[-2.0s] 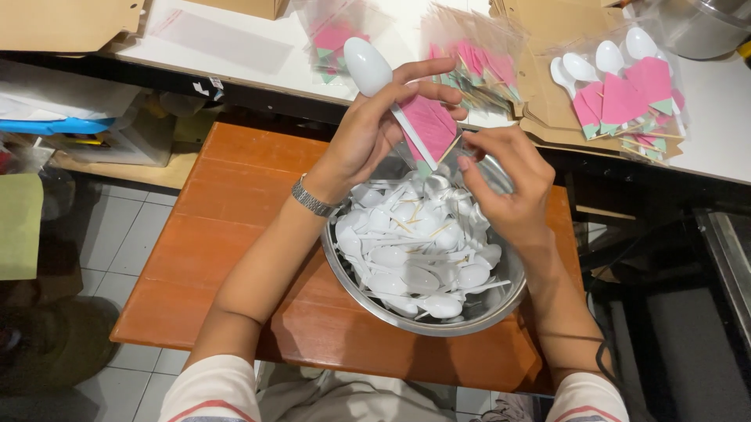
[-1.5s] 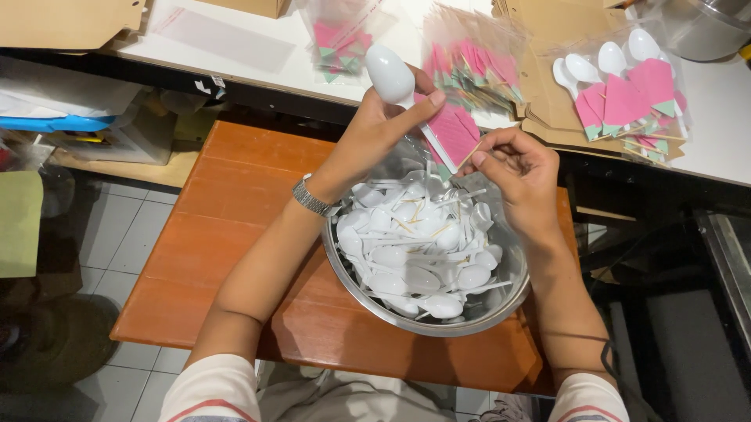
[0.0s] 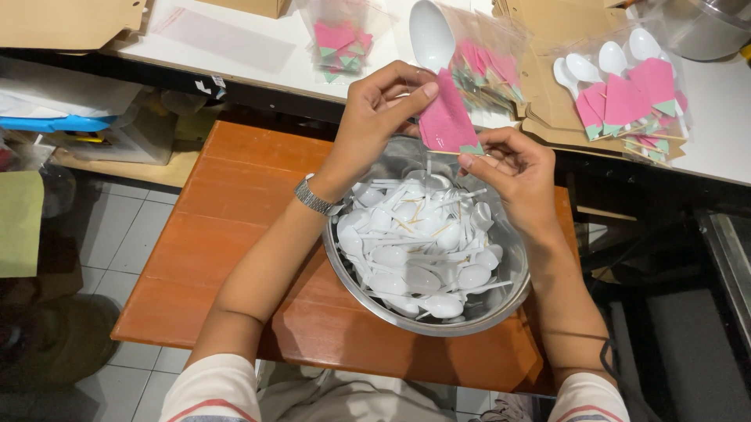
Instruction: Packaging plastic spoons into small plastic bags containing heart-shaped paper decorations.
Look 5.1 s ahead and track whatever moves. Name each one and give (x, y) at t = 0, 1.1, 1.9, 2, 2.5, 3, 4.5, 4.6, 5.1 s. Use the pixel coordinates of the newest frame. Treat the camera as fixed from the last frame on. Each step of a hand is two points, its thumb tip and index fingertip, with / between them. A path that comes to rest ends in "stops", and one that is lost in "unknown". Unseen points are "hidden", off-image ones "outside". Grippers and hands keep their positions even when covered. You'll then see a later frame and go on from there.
clear bag with spoon and pink heart: (444, 101) (462, 90) (615, 80) (613, 79) (621, 77) stops
clear bag with pink heart: hidden hidden hidden hidden (492, 93) (465, 128) (418, 158) (405, 162) (440, 146)
white plastic spoon: hidden hidden hidden hidden hidden hidden (463, 205) (468, 206) (626, 123)
left hand: (434, 91)/(435, 91) (451, 114)/(440, 73) (442, 104)/(446, 88) (444, 106)/(450, 91) (454, 116)/(458, 108) (447, 106)/(465, 90) (450, 117)/(438, 119) (449, 107)/(444, 113) (461, 129)/(463, 109)
right hand: (459, 161)/(471, 145) (497, 144)/(515, 129) (610, 95)/(634, 96) (579, 92)/(605, 76) (506, 106)/(506, 99) (462, 171)/(459, 170) (483, 218)/(479, 214) (511, 212)/(494, 212) (574, 154)/(650, 84)

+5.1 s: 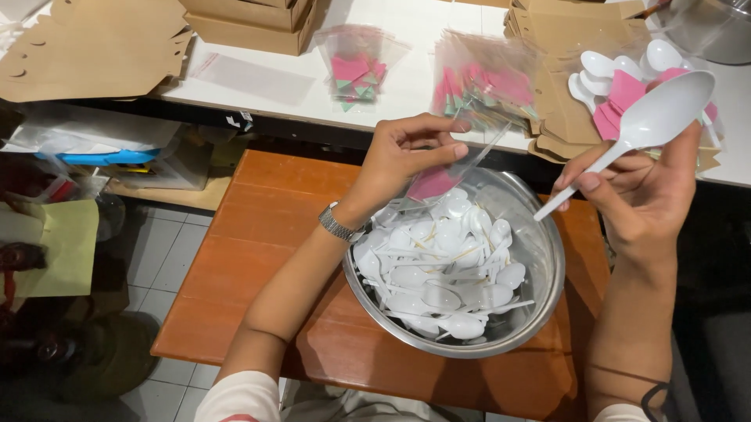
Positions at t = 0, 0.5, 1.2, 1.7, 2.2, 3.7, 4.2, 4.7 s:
clear bag with pink heart: (445, 168) (469, 188) (468, 195) (465, 199) (455, 174) (444, 140) (427, 147) (447, 135)
white plastic spoon: (631, 138) (658, 157) (561, 155) (535, 169) (467, 141) (435, 119) (417, 129) (435, 115)
left hand: (464, 151)/(466, 131) (489, 193)/(482, 183) (489, 190)/(493, 182) (488, 196)/(496, 188) (456, 152)/(464, 111) (445, 132)/(471, 103) (348, 90)/(439, 67) (432, 124)/(426, 88)
right hand: (581, 170)/(652, 100) (622, 152)/outside (541, 160)/(626, 111) (541, 165)/(593, 120) (564, 163)/(568, 123) (462, 196)/(477, 176) (455, 199)/(461, 193) (491, 181)/(496, 169)

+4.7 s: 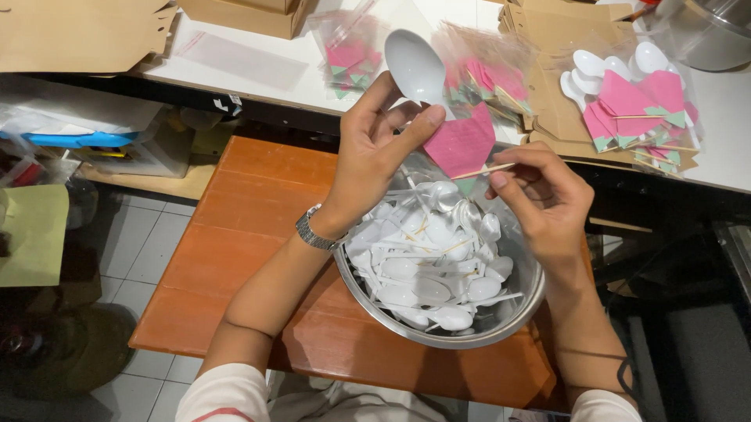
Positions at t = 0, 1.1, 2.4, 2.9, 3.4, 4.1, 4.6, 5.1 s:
clear bag with pink heart: (451, 127) (491, 116) (484, 123) (471, 113) (478, 136) (492, 132) (474, 147) (646, 63)
white plastic spoon: (439, 105) (495, 93) (495, 99) (474, 85) (483, 120) (505, 120) (480, 136) (650, 29)
left hand: (439, 114)/(433, 77) (464, 174)/(471, 155) (475, 171)/(481, 149) (463, 170)/(473, 127) (470, 145)/(485, 135) (470, 150)/(480, 120) (483, 175)/(470, 171) (462, 143)/(474, 122)
right hand: (490, 175)/(497, 163) (496, 163)/(501, 173) (460, 201)/(470, 199) (478, 191)/(482, 193) (481, 193)/(479, 190) (499, 163)/(496, 152) (470, 188)/(469, 165) (623, 99)/(661, 92)

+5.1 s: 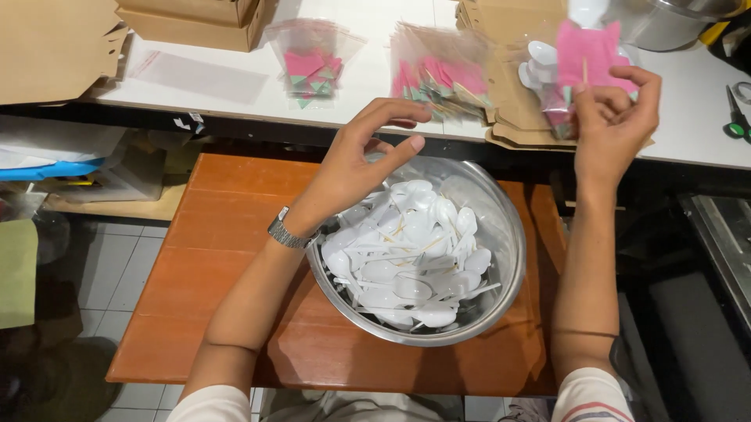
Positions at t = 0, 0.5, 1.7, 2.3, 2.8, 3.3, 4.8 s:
clear bag with pink heart: (588, 49) (596, 74) stops
white plastic spoon: (589, 16) (594, 52) stops
clear bag with pink heart: hidden hidden (388, 158) (378, 166) (384, 169) (404, 195) (409, 203)
white plastic spoon: hidden hidden hidden (437, 251) (439, 219) (596, 137) (473, 152)
left hand: (419, 141)/(430, 120) (427, 147)/(432, 139) (393, 112)/(405, 80) (394, 107)/(406, 118) (408, 127)/(411, 125) (440, 179)/(440, 174) (436, 178)/(447, 177)
right hand: (575, 85)/(608, 75) (497, 109)/(503, 66) (428, 235)/(426, 223) (451, 264)/(439, 259) (463, 219)/(453, 216) (555, 123)/(552, 118) (476, 137)/(523, 117)

